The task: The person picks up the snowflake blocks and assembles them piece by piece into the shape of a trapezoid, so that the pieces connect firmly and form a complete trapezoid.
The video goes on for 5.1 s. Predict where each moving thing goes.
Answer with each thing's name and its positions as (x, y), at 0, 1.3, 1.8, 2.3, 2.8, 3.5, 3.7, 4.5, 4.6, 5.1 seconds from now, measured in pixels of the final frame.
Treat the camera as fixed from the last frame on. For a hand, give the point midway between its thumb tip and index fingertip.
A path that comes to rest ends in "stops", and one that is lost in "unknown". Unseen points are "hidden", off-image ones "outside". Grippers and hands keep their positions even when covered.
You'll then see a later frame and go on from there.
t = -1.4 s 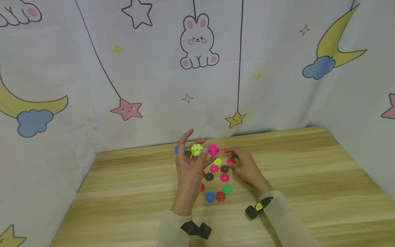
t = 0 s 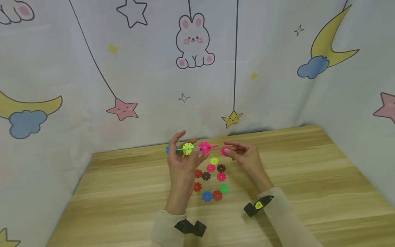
snowflake block assembly: (191, 148) (196, 150) (197, 151) (200, 151) (199, 150) (192, 149) stops
pink snowflake block: (225, 152) (225, 152) (226, 154) (227, 152) (227, 152) (216, 146) stops
brown snowflake block: (221, 168) (221, 168) (221, 168) (221, 168) (221, 168) (221, 168) (221, 168) (223, 169) (222, 167) (223, 160)
left hand: (189, 139) (195, 141) (198, 143) (201, 143) (199, 142) (186, 140) stops
right hand: (221, 146) (220, 145) (221, 149) (221, 148) (221, 146) (220, 153) (218, 161) (218, 164) (218, 163) (220, 157)

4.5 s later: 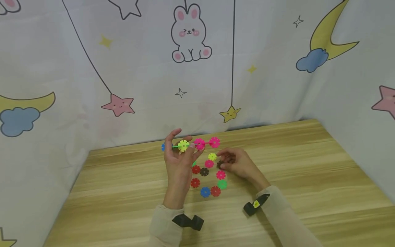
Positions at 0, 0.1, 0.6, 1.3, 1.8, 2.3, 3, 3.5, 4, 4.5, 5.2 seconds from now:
snowflake block assembly: (190, 145) (190, 145) (190, 145) (192, 146) (193, 146) (195, 147) (192, 146) (184, 147) stops
pink snowflake block: (214, 142) (214, 142) (214, 142) (215, 143) (216, 145) (219, 147) (213, 146) (205, 147) stops
brown snowflake block: (220, 165) (220, 163) (221, 156) (225, 146) (224, 145) (226, 146) (221, 146) (212, 147) stops
pink snowflake block: (221, 175) (221, 175) (221, 175) (221, 175) (221, 175) (221, 175) (221, 175) (221, 175) (220, 174) (221, 170) (221, 161)
right hand: (216, 160) (216, 159) (218, 153) (222, 145) (222, 143) (220, 146) (216, 146) (213, 145) (213, 169) (214, 166) (216, 157)

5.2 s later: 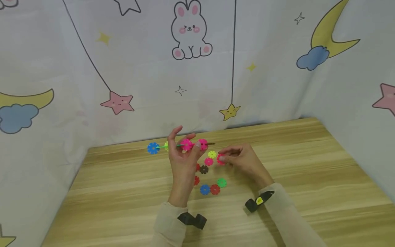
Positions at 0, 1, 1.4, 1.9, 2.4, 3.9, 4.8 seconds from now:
snowflake block assembly: (182, 145) (187, 145) (190, 145) (190, 144) (194, 141) stops
pink snowflake block: (203, 144) (206, 144) (207, 144) (206, 145) (210, 140) stops
brown snowflake block: (210, 143) (214, 144) (215, 144) (214, 145) (218, 140) stops
pink snowflake block: (221, 159) (223, 144) (223, 144) (221, 146) (226, 140) (227, 137) (224, 140)
left hand: (188, 134) (189, 134) (192, 134) (195, 136) (182, 131) (164, 138) (162, 140)
right hand: (216, 156) (220, 140) (219, 140) (218, 141) (223, 136) (227, 151) (215, 179)

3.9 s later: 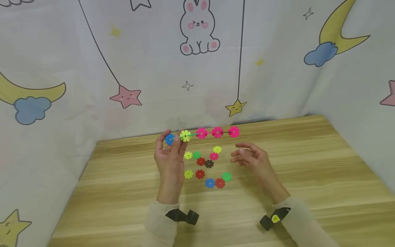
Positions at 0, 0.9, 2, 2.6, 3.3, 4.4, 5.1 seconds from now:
snowflake block assembly: (201, 134) (201, 135) (202, 133) (208, 136) (202, 141) (216, 148) (216, 150)
pink snowflake block: (234, 132) (231, 134) (234, 130) (239, 133) hidden (261, 159) (256, 158)
green snowflake block: (226, 177) (227, 177) (222, 169) (217, 147) (210, 139) (205, 138) (206, 142)
left hand: (172, 132) (170, 134) (169, 135) (178, 133) (182, 134) (196, 137) (198, 138)
right hand: (233, 147) (221, 173) (217, 167) (215, 147) (209, 137) (205, 136) (205, 140)

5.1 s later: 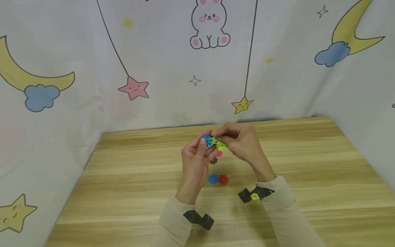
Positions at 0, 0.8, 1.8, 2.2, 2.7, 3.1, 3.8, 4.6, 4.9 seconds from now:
snowflake block assembly: (222, 147) (223, 143) (214, 156) (216, 159) (220, 160) (220, 157) (220, 148) (222, 135) (222, 135)
pink snowflake block: hidden (240, 148) (230, 159) (231, 163) (234, 165) (235, 160) (234, 150) hidden hidden
brown snowflake block: hidden (248, 151) (237, 161) (238, 164) (241, 167) (243, 162) (242, 151) hidden hidden
pink snowflake block: (262, 156) (256, 155) (244, 161) (245, 166) (248, 169) (250, 164) (248, 152) hidden hidden
green snowflake block: (213, 138) (197, 133) (188, 149) (191, 150) (196, 152) (195, 149) (193, 143) (202, 129) (208, 128)
yellow snowflake block: hidden hidden (221, 146) (222, 147) (226, 143) (234, 134) (232, 125) (228, 123) (227, 124)
left hand: (204, 134) (190, 130) (180, 146) (183, 148) (186, 147) (186, 148) (188, 142) (195, 132) (200, 133)
right hand: (212, 136) (225, 128) (217, 144) (217, 145) (221, 141) (229, 131) (230, 121) (226, 121) (225, 121)

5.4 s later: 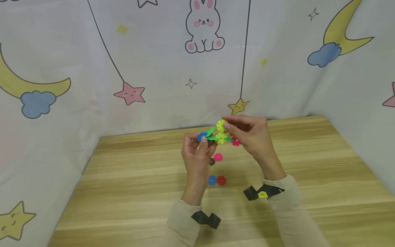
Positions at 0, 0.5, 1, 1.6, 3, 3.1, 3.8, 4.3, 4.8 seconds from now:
snowflake block assembly: (222, 139) (224, 140) (220, 140) (224, 143) (206, 131) (204, 131) (195, 126) stops
pink snowflake block: hidden hidden hidden hidden (222, 130) (220, 129) (212, 124) stops
brown snowflake block: hidden hidden hidden hidden (231, 131) (229, 129) (221, 123) stops
pink snowflake block: hidden hidden hidden hidden (239, 131) (237, 130) (229, 123) stops
green snowflake block: (210, 131) (212, 134) (209, 134) (211, 136) (179, 131) (177, 131) (167, 129) stops
yellow snowflake block: (222, 126) (220, 128) (217, 129) (219, 131) (182, 124) (181, 124) (170, 122) stops
pink snowflake block: (218, 157) (218, 157) (218, 157) (218, 157) (218, 157) (218, 157) (218, 157) (218, 157) (239, 154)
brown snowflake block: (212, 161) (212, 161) (212, 161) (212, 161) (212, 161) (212, 161) (212, 161) (212, 161) (232, 161)
red snowflake block: (202, 171) (202, 171) (202, 171) (202, 171) (202, 171) (202, 171) hidden hidden (221, 175)
green snowflake block: (199, 152) (199, 152) (199, 152) (199, 152) (199, 152) (199, 152) (203, 151) (206, 150) (231, 142)
yellow snowflake block: hidden hidden hidden hidden (190, 152) (190, 152) (190, 152) (208, 150) (227, 148)
yellow snowflake block: (191, 171) (191, 171) (191, 171) (191, 171) (191, 171) (191, 171) (191, 171) (194, 169) (221, 166)
left hand: (201, 136) (202, 137) (201, 131) (204, 133) (171, 134) (170, 134) (161, 133) stops
right hand: (220, 123) (217, 125) (215, 126) (217, 129) (221, 139) (219, 142) (190, 140) (191, 137) (220, 136)

